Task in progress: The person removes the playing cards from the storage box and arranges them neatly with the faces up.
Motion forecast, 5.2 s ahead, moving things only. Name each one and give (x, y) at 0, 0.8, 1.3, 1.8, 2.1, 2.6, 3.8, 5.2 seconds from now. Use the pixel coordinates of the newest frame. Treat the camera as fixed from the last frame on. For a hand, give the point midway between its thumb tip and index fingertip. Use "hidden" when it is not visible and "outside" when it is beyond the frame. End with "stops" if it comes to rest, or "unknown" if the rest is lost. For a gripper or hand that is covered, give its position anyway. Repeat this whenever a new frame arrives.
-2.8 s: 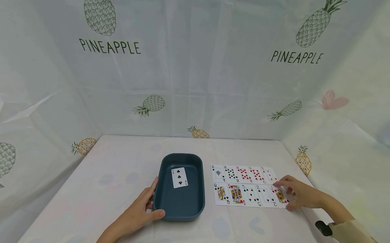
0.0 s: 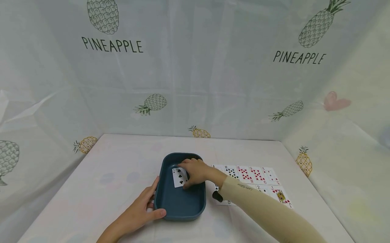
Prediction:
three of clubs playing card: (180, 177) (180, 178) (180, 179) (180, 179) (181, 179) (180, 180) (185, 175) (288, 187)
right hand: (179, 179) (180, 181) (180, 181) (180, 181) (180, 182) (180, 182) (186, 177) (291, 192)

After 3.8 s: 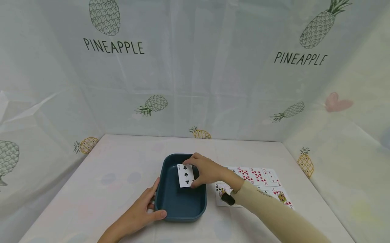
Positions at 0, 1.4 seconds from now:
three of clubs playing card: (186, 175) (289, 188)
right hand: (187, 178) (292, 193)

